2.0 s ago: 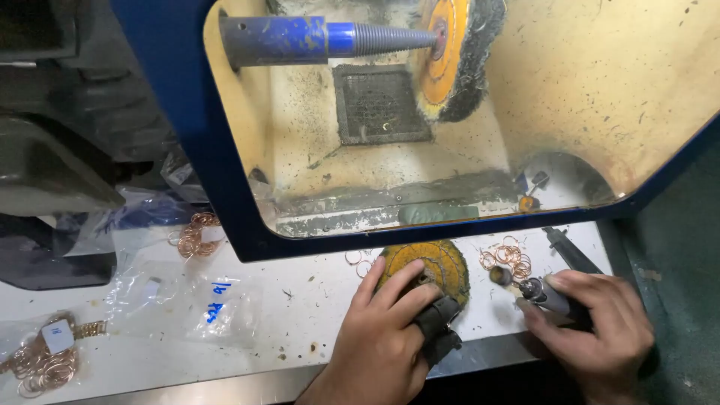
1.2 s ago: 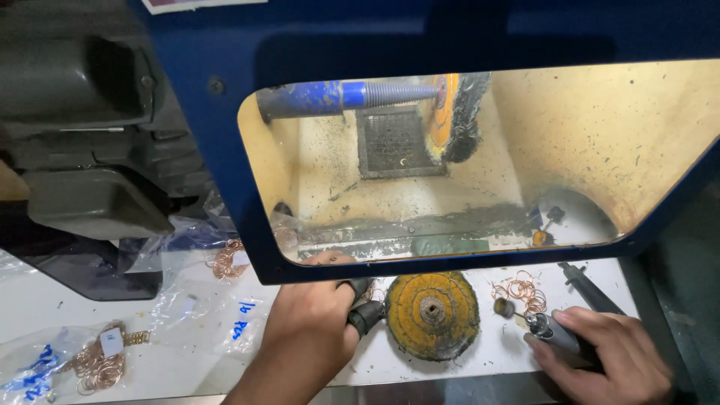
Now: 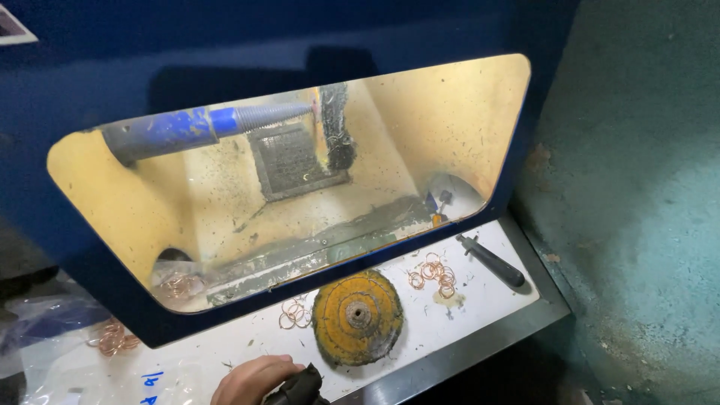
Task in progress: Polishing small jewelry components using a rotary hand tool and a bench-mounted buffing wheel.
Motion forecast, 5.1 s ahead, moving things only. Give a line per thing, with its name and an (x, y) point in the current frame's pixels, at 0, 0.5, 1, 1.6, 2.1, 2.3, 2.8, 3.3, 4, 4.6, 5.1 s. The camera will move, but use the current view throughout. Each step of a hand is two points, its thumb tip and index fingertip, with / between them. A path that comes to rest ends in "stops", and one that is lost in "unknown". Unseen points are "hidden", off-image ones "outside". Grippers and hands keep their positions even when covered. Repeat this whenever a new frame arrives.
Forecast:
small stack of copper rings: hidden (442, 290) (417, 310) (372, 327) (376, 335) (372, 335) (368, 347) (376, 348) hidden hidden hidden
left hand: (306, 391)/(305, 366) (307, 394)/(305, 369) (296, 390)/(307, 366) (363, 381)/(360, 344) (356, 396)/(365, 351) (360, 394)/(357, 349) (353, 393)/(344, 336) (358, 397)/(362, 353) (367, 382)/(369, 359) (370, 383)/(370, 353) (366, 370)/(365, 343)

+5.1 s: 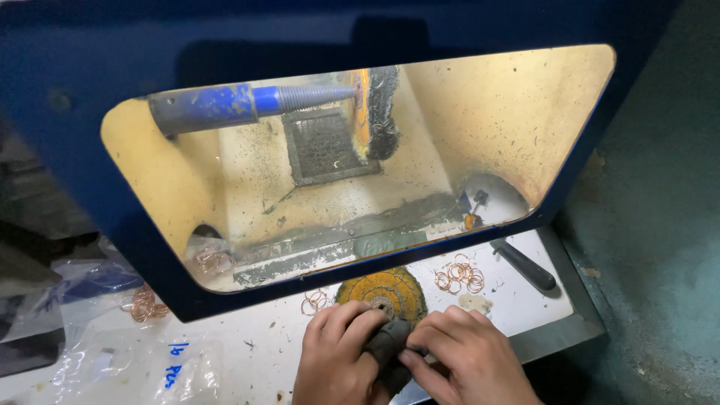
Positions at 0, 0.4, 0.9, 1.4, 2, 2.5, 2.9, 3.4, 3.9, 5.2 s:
left hand: (390, 363)/(390, 336) (410, 361)/(395, 325) (398, 363)/(391, 329) (402, 360)/(392, 327) (390, 364)/(388, 329) (383, 366)/(389, 332) (388, 363)/(391, 334) (395, 364)/(388, 337) (394, 359)/(389, 336) (386, 365)/(381, 349)
right hand: (403, 354)/(416, 350) (469, 293)/(462, 272) (460, 295)/(451, 278) (463, 297)/(449, 278) (430, 335)/(429, 331) (415, 346)/(426, 334) (409, 349)/(419, 338) (414, 346)/(420, 328) (413, 349)/(418, 321) (412, 354)/(423, 337)

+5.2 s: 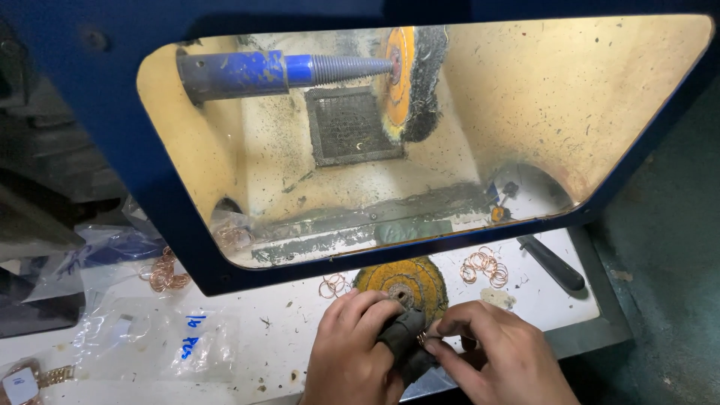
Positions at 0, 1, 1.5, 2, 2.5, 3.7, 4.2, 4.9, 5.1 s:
left hand: (403, 354)/(398, 337) (406, 359)/(408, 327) (402, 360)/(393, 346) (410, 352)/(401, 339) (410, 357)/(398, 344) (422, 352)/(408, 321) (415, 340)/(404, 308) (416, 351)/(413, 319) (418, 354)/(411, 323)
right hand: (430, 345)/(442, 329) (438, 347)/(441, 313) stops

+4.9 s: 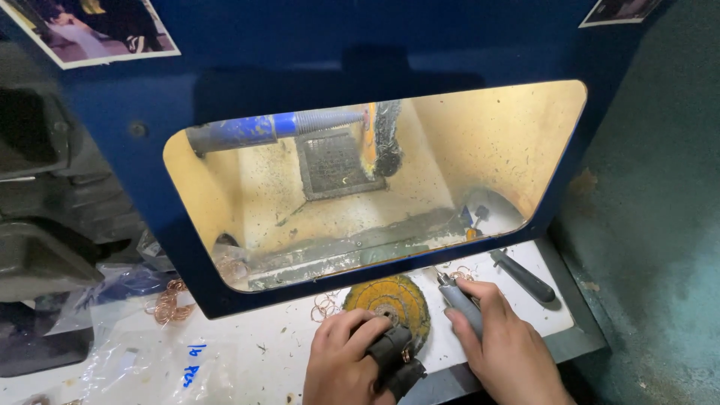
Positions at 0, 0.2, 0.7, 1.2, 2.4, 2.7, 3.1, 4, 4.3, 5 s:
grey rotary tool handpiece: (462, 304) (463, 309) (481, 350) (457, 349) stops
left hand: (402, 366)/(398, 336) (403, 369)/(396, 340) (396, 379)/(397, 346) (404, 370)/(404, 338) (391, 377)/(396, 355) (392, 378)/(390, 362) (395, 373)/(396, 351) (412, 364)/(401, 346) (394, 376)/(399, 351) (403, 368)/(404, 344)
right hand: (453, 321)/(464, 285) (451, 327)/(464, 288) (462, 363)/(474, 330) (435, 359)/(448, 332) stops

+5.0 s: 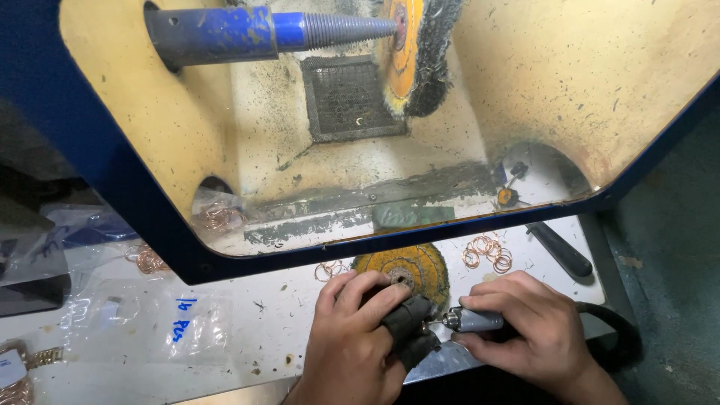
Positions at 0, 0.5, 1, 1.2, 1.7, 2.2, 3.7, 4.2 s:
grey rotary tool handpiece: (478, 321) (478, 324) (477, 321) (478, 323) (477, 321) (478, 322) (479, 324) (535, 303)
left hand: (414, 341)/(417, 315) (419, 340)/(406, 326) (409, 343)/(417, 316) (412, 342)/(410, 321) (419, 341)/(410, 320) (422, 340)/(414, 318) (418, 342)/(411, 322) (402, 354)/(406, 329)
right hand: (453, 333)/(466, 303) (456, 338)/(465, 305) (453, 337)/(465, 304) (455, 335)/(466, 305) (453, 335)/(465, 305) (454, 336)/(465, 305) (455, 337)/(467, 306) (506, 303)/(533, 284)

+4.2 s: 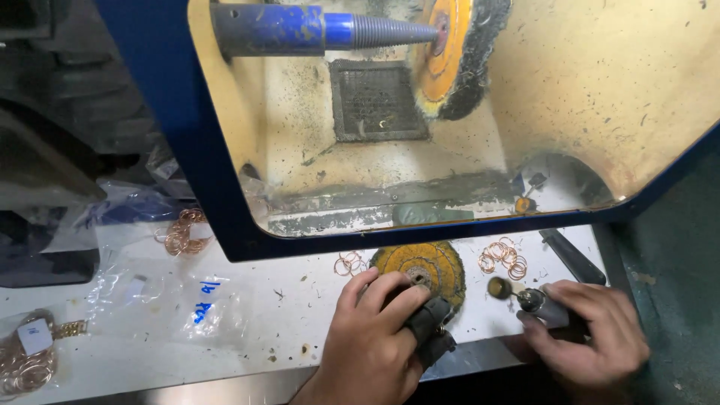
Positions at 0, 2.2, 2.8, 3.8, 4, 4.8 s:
copper ring: hidden hidden (510, 273) hidden hidden (432, 316)
left hand: (417, 349)/(421, 326) (307, 321)/(311, 299) (325, 332)/(324, 297) (435, 342)/(432, 301) (446, 351)/(442, 307) (421, 319)/(417, 293)
right hand: (520, 307)/(548, 290) (507, 325)/(514, 316) (509, 278)/(509, 266) (523, 296)/(516, 294) (483, 312)/(494, 290) (435, 319)/(464, 320)

